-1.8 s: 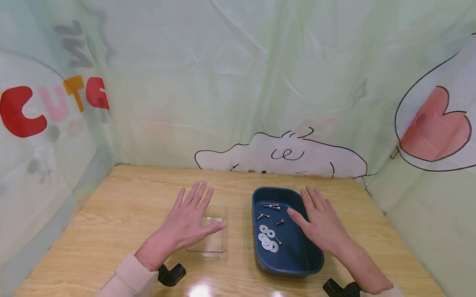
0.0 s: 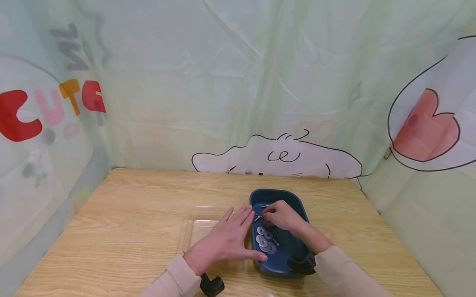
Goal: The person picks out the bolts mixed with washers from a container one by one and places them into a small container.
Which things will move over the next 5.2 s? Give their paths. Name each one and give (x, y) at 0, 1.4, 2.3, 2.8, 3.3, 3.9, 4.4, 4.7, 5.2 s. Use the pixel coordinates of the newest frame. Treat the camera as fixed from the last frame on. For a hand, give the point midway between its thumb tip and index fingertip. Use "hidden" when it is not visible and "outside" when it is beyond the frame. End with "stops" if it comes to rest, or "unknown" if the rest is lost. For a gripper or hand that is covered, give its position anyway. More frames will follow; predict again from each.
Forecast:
small silver bolt: (258, 218) hidden (259, 213) (250, 209) (241, 210) (226, 215) (215, 219) (210, 224) (208, 231)
right hand: (273, 215) (265, 212) (270, 207) (260, 202) (250, 203) (237, 207) (225, 211) (220, 215) (218, 224)

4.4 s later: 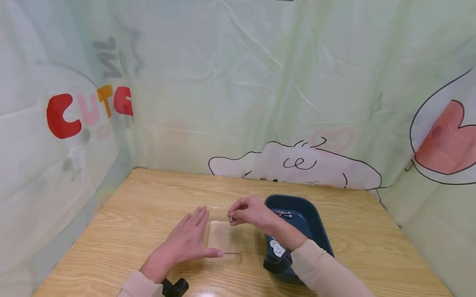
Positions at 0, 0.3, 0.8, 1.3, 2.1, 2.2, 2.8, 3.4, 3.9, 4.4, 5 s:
small silver bolt: (231, 219) (226, 224) (224, 231) (223, 235) (220, 243) stops
right hand: (240, 213) (235, 217) (233, 226) (235, 230) (234, 225) (235, 223) (256, 210) (279, 208) (299, 210) (309, 215) (308, 225)

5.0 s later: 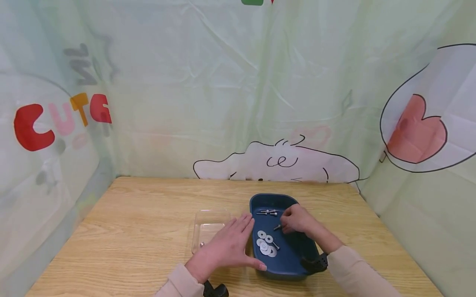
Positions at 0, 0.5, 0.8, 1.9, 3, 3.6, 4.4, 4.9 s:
small silver bolt: (277, 227) (276, 228) (275, 227) (260, 224) hidden hidden (260, 221) (261, 216)
right hand: (292, 221) (290, 223) (288, 222) (271, 219) (265, 219) (266, 218) (270, 213) (271, 208)

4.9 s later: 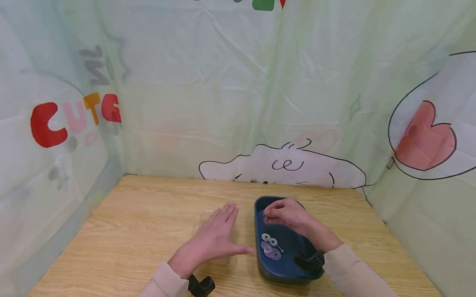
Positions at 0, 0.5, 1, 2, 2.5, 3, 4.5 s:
small silver bolt: (266, 219) (257, 215) (243, 215) (221, 225) (211, 234) (210, 239) (214, 242)
left hand: (255, 227) (243, 223) (232, 223) (220, 230) unknown
right hand: (276, 210) (267, 209) (253, 209) (229, 218) (220, 228) (219, 232) (250, 214)

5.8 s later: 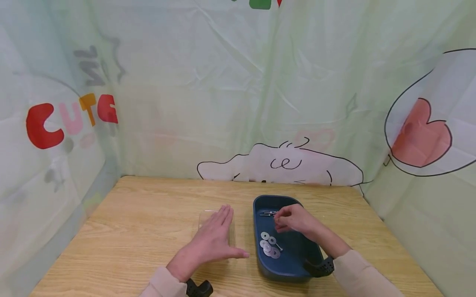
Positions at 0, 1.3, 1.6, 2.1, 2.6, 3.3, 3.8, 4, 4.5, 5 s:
long silver bolt: (279, 247) (278, 247) (272, 246) (265, 244) (263, 243) (261, 243) (262, 242) (262, 242) (263, 236) (265, 229)
right hand: (286, 220) (288, 241) (283, 240) (277, 238) (274, 237) (270, 235) (270, 235) (270, 234) (272, 230) (273, 223)

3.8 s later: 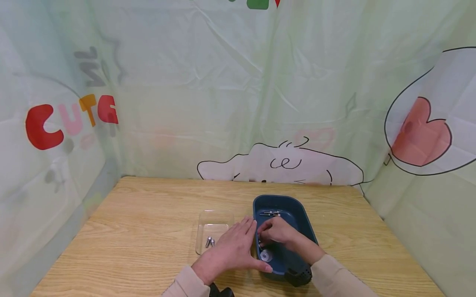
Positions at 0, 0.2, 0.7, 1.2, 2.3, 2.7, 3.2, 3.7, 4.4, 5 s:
long silver bolt: (261, 242) (261, 242) (262, 236) (264, 228) (249, 221) (240, 223) (230, 224) (223, 227) (216, 232) (213, 238)
right hand: (269, 234) (269, 234) (271, 230) (273, 223) (257, 216) (248, 218) (238, 220) (231, 221) (225, 229) (223, 233)

